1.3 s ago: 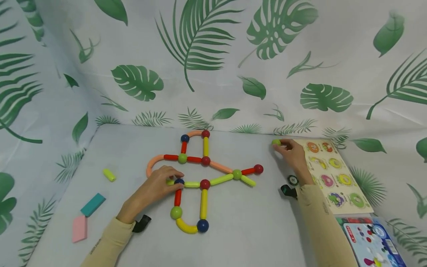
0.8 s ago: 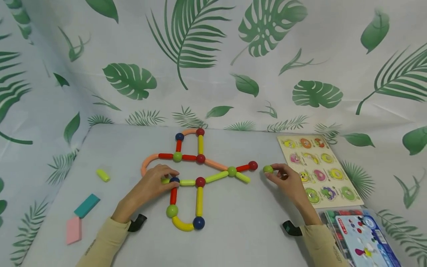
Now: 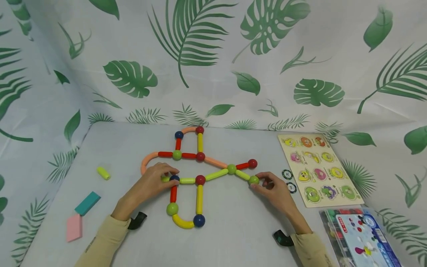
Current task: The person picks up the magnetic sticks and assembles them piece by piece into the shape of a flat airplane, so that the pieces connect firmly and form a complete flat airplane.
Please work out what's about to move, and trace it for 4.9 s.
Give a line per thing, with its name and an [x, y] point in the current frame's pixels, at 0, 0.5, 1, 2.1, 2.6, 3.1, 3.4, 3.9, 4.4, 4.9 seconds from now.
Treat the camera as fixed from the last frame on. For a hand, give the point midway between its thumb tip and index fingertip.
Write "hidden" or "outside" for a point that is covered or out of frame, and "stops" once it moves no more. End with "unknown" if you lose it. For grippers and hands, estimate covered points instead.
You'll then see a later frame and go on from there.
short lime-green magnetic stick: [103, 173] [103, 173] hidden [102, 173] [127, 166] [208, 180] [220, 191] stops
left hand: [186, 179] [180, 177] [136, 167] [109, 174] [134, 169] [213, 182] [226, 192] [219, 184] [193, 174] [192, 175]
right hand: [260, 181] [254, 180] [254, 180] [256, 179] [257, 179] [262, 175] [264, 174] [251, 181] [227, 192] [225, 193]

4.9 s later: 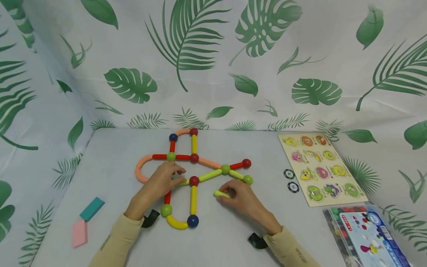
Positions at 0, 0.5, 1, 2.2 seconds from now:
short lime-green magnetic stick: [222, 194] [252, 169] [250, 170] [247, 168]
left hand: [193, 177] [192, 177] [193, 177] [253, 181]
right hand: [227, 194] [258, 171] [259, 170] [256, 167]

